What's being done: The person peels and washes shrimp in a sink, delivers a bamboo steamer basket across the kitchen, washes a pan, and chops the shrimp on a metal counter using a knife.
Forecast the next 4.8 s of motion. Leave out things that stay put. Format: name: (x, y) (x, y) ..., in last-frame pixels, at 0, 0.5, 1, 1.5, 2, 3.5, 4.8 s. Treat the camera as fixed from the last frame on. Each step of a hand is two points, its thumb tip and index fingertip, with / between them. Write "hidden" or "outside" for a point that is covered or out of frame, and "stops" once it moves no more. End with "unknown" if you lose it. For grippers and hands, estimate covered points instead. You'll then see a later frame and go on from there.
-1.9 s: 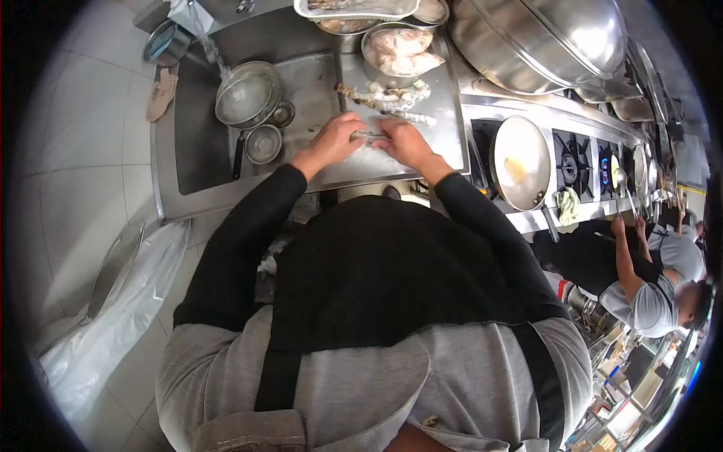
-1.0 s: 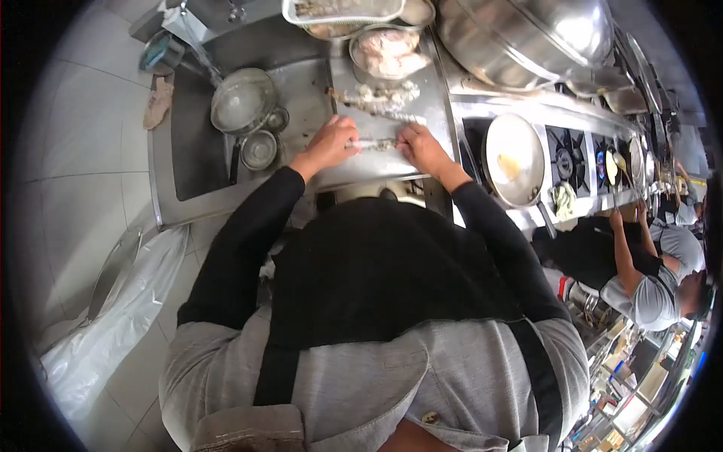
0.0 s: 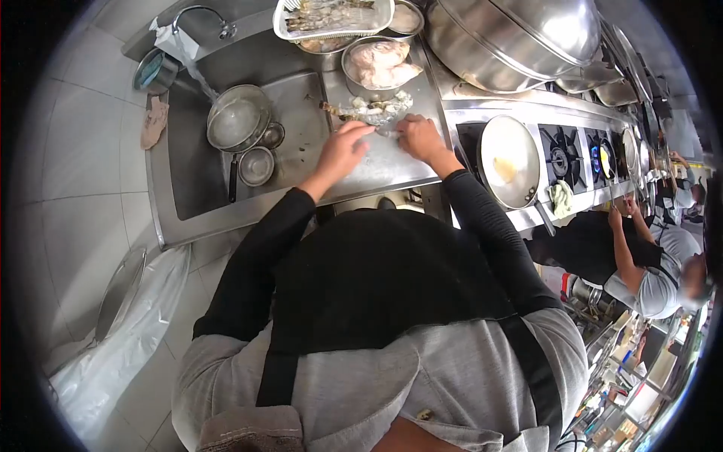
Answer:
raw tail-on shrimp: (390, 132) (373, 130) (312, 139) (303, 131) (376, 148) (360, 142) (347, 139)
left hand: (367, 142)/(372, 128) (369, 144)/(367, 131) (327, 144)/(320, 136) (295, 137)/(298, 135) (372, 151)/(373, 140) (355, 142)/(358, 136) (347, 139)/(341, 138)
right hand: (403, 140)/(400, 128) (378, 125)/(376, 120) (405, 158)/(420, 123) (322, 155)/(308, 116) (389, 151)/(386, 143) (363, 143)/(364, 140) (351, 141)/(353, 139)

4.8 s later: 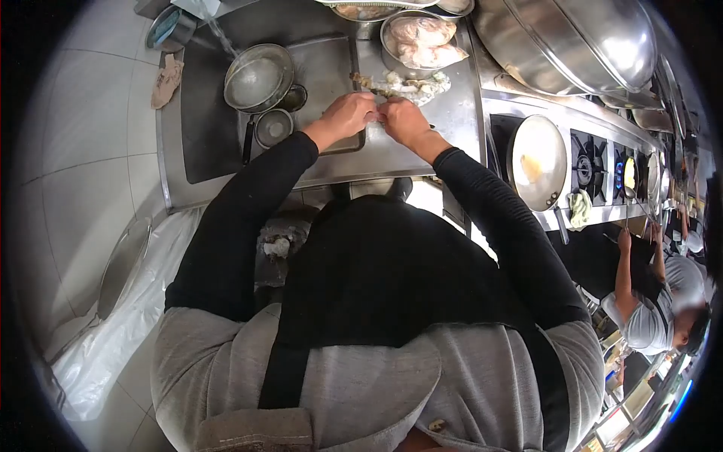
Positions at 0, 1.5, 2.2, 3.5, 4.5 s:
raw tail-on shrimp: (376, 115) (400, 126) outside hidden hidden
raw tail-on shrimp: hidden hidden hidden (329, 125) (391, 108)
left hand: (378, 116)/(371, 114) (376, 120)/(384, 97) outside (306, 111)/(313, 111) (393, 120)/(390, 112)
right hand: (381, 118)/(383, 116) (421, 132)/(422, 124) outside (347, 140)/(360, 107) (402, 119)/(399, 101)

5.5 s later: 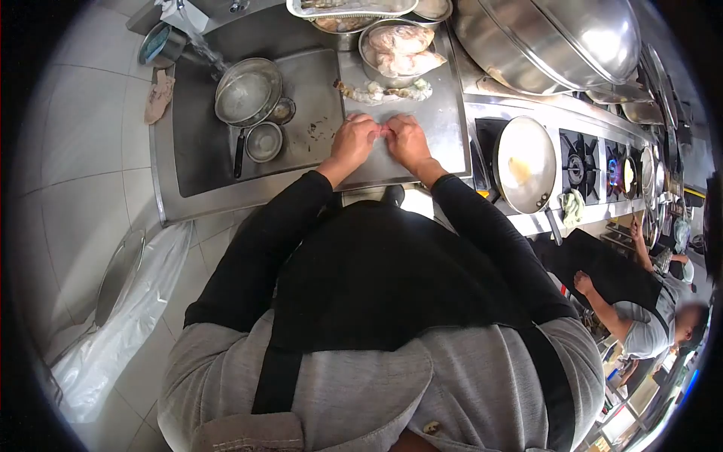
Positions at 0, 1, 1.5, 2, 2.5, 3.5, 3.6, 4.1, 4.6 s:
raw tail-on shrimp: (382, 132) (367, 135) (384, 136) (383, 140) outside hidden hidden hidden hidden
raw tail-on shrimp: (358, 94) (358, 94) (358, 94) (358, 94) (358, 94) (291, 126) (280, 132) (356, 116) (387, 134)
left hand: (376, 134)/(377, 130) (361, 135)/(361, 131) (374, 141)/(377, 128) (369, 146)/(365, 136) outside (284, 116)/(289, 115) (274, 124)/(275, 124) (354, 125)/(354, 112) (379, 138)/(380, 130)
right hand: (387, 133)/(386, 131) (368, 137)/(369, 132) (404, 145)/(400, 134) (399, 146)/(402, 134) outside (378, 147)/(399, 110) (330, 136)/(346, 101) (371, 125)/(364, 106) (393, 141)/(394, 134)

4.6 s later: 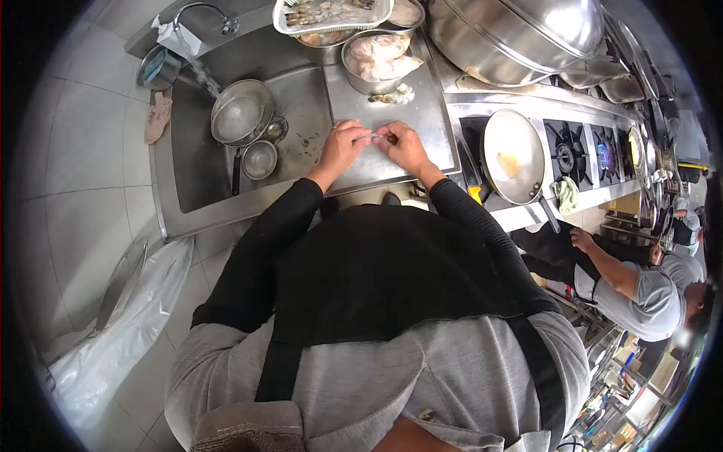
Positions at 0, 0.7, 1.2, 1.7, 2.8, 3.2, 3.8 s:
raw tail-on shrimp: (374, 136) (375, 138) (359, 137) (354, 136) (369, 141) (357, 91) hidden
left hand: (367, 141)/(367, 133) (369, 143)/(372, 135) (354, 140)/(357, 136) (350, 141)/(350, 136) (361, 144)/(360, 135) (335, 98)/(332, 88) (310, 111)/(314, 114)
right hand: (380, 142)/(381, 136) (380, 142)/(382, 138) (363, 138)/(363, 135) (355, 141)/(359, 136) (377, 146)/(376, 135) (383, 95)/(387, 89) (407, 103)/(404, 94)

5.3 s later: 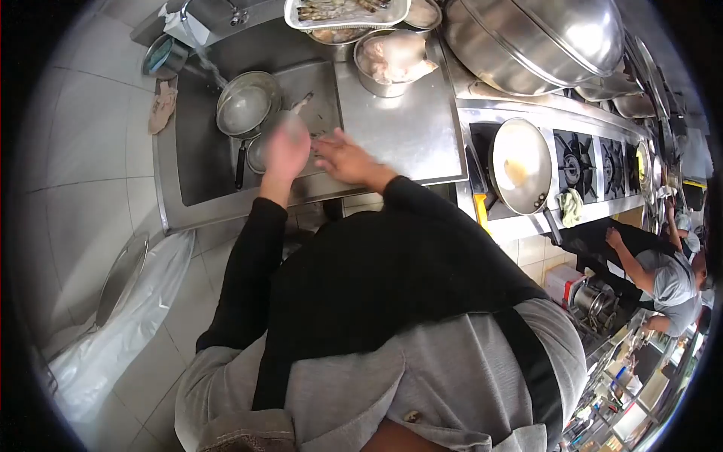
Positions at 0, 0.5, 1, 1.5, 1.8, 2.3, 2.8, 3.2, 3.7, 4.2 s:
raw tail-on shrimp: (296, 110) (381, 133) (385, 135) (385, 137) (369, 134) (368, 138) (361, 139) (376, 140) (380, 143) outside
left hand: (288, 124)/(296, 124) (376, 138)/(376, 126) (382, 138)/(382, 132) (379, 139)/(381, 133) (365, 137)/(367, 124) (363, 141)/(365, 138) (357, 142)/(357, 137) (374, 145)/(375, 137) (363, 145)/(357, 136) outside
right hand: (330, 161)/(323, 140) (395, 140)/(392, 129) (390, 140)/(390, 134) (390, 141)/(386, 136) (377, 141)/(375, 132) (375, 140)/(372, 135) (365, 142)/(364, 136) (387, 147)/(384, 138) (402, 149)/(406, 140) outside

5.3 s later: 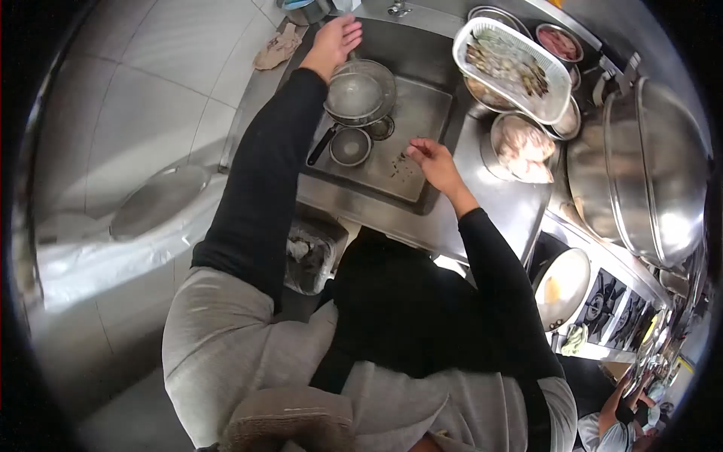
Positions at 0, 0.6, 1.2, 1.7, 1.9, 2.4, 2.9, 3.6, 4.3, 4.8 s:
round steel colander bowl: (355, 94) (353, 91) (378, 66) (414, 142) (423, 127) (411, 139) (414, 151) (406, 143) (411, 140) (427, 154)
bunch of small peeled shrimp: hidden hidden (343, 82) (343, 82) (353, 75) (358, 84) (362, 89) (390, 117) (397, 116) (401, 124)
left hand: (349, 16)/(355, 19) (336, 102)/(336, 98) (364, 53)/(363, 52) (344, 107)/(343, 109) (352, 105)/(347, 99) (370, 109)/(368, 108) (370, 112)/(365, 106) (378, 117)/(374, 103) (383, 103)/(385, 103) (380, 137)/(382, 133)
right hand: (409, 150)/(410, 143) (341, 17)/(339, 17) (387, 68)/(403, 72) (417, 149)/(435, 153) (422, 140)/(435, 145) (411, 155)/(431, 152) (415, 169)/(430, 164) (412, 159)/(419, 158) (415, 159)/(427, 158) (428, 179)/(434, 173)

